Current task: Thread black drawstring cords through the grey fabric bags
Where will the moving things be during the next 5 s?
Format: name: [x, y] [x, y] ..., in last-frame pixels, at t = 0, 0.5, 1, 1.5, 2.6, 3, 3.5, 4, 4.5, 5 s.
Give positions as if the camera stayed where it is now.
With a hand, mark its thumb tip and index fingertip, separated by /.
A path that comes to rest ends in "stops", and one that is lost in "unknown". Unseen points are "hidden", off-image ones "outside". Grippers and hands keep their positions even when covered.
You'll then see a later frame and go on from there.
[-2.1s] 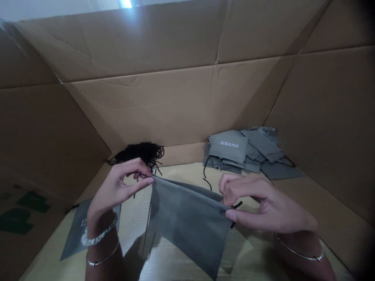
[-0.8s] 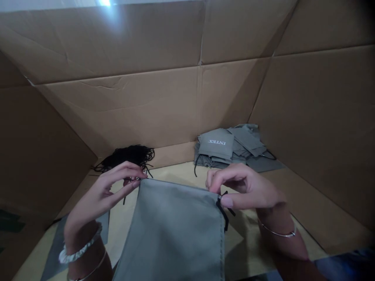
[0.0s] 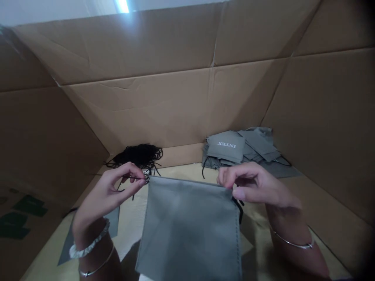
grey INTEX fabric bag: [190, 230] [184, 223] [188, 222] [186, 216] [199, 244] [190, 243] [186, 247] [180, 247] [174, 248] [197, 240]
black drawstring cord: [240, 209] [226, 211] [229, 207] [224, 213] [216, 221] [213, 216] [211, 218] [205, 215] [208, 226] [229, 224]
thin red-tipped threading rod: [182, 180] [176, 177] [177, 180] [176, 179] [157, 195] [148, 202] [144, 202] [135, 205] [128, 199] [125, 210]
left hand: [142, 181]/[143, 181] [146, 180]/[148, 180] [140, 182]/[139, 188] [141, 177]/[141, 182] [197, 205]/[197, 206] [199, 197]/[198, 204] [200, 202]/[198, 206] [194, 202]/[192, 205] [198, 207]/[188, 198] [165, 201]/[166, 203]
right hand: [228, 194]/[229, 196] [212, 187]/[221, 194] [216, 187]/[228, 194] [216, 198]/[218, 197] [209, 197]/[199, 204] [208, 198]/[198, 190] [208, 204]/[196, 197] [207, 201]/[202, 192] [207, 214]/[192, 207] [217, 207]/[212, 205]

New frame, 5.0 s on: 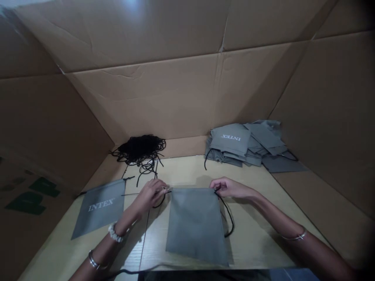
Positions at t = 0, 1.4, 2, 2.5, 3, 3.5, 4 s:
grey INTEX fabric bag: [196, 224] [200, 220] [202, 221] [198, 216] [201, 209] [202, 204] [194, 186]
black drawstring cord: [229, 212] [158, 204] [158, 205] [165, 194] [166, 196] [176, 174] [167, 190]
thin red-tipped threading rod: [129, 194] [132, 187] [129, 187] [125, 191] [130, 190] [129, 191] [117, 197]
left hand: [167, 188]/[168, 190] [134, 188]/[137, 188] [125, 188]/[127, 189] [162, 188]/[166, 183] [170, 187]/[168, 188] [138, 178]/[135, 180] [161, 177]/[171, 184]
right hand: [218, 196]/[212, 194] [224, 192]/[217, 195] [220, 195]/[218, 195] [218, 192]/[216, 193] [223, 190]/[220, 189] [230, 185]/[227, 186] [235, 202]/[222, 204]

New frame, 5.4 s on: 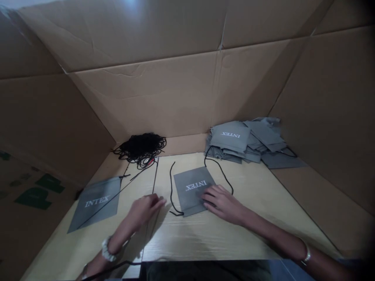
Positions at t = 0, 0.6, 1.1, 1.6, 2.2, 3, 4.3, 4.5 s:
black drawstring cord: [171, 191] [170, 196] hidden hidden [164, 204] [163, 208] [163, 207] [164, 205]
thin red-tipped threading rod: [117, 194] [117, 194] [124, 176] [131, 155] [224, 163] [225, 165] [233, 176] [225, 198]
left hand: [164, 197]/[157, 204] [174, 171]/[172, 171] unknown
right hand: [205, 204]/[201, 200] [190, 200]/[191, 200] unknown

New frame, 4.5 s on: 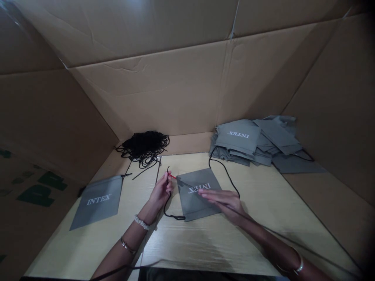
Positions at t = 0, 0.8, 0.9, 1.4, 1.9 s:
black drawstring cord: [165, 208] [164, 204] [163, 204] [164, 202] [172, 184]
thin red-tipped threading rod: [231, 208] [216, 215] [214, 216] [199, 219] [171, 210]
left hand: [168, 172]/[170, 175] [157, 167]/[162, 169] [159, 168]/[163, 169] [166, 173]/[166, 169] [170, 156]/[173, 157]
right hand: [210, 200]/[203, 197] [210, 211]/[197, 208] [209, 214]/[195, 209] [199, 220]/[189, 216] [170, 212]/[169, 209]

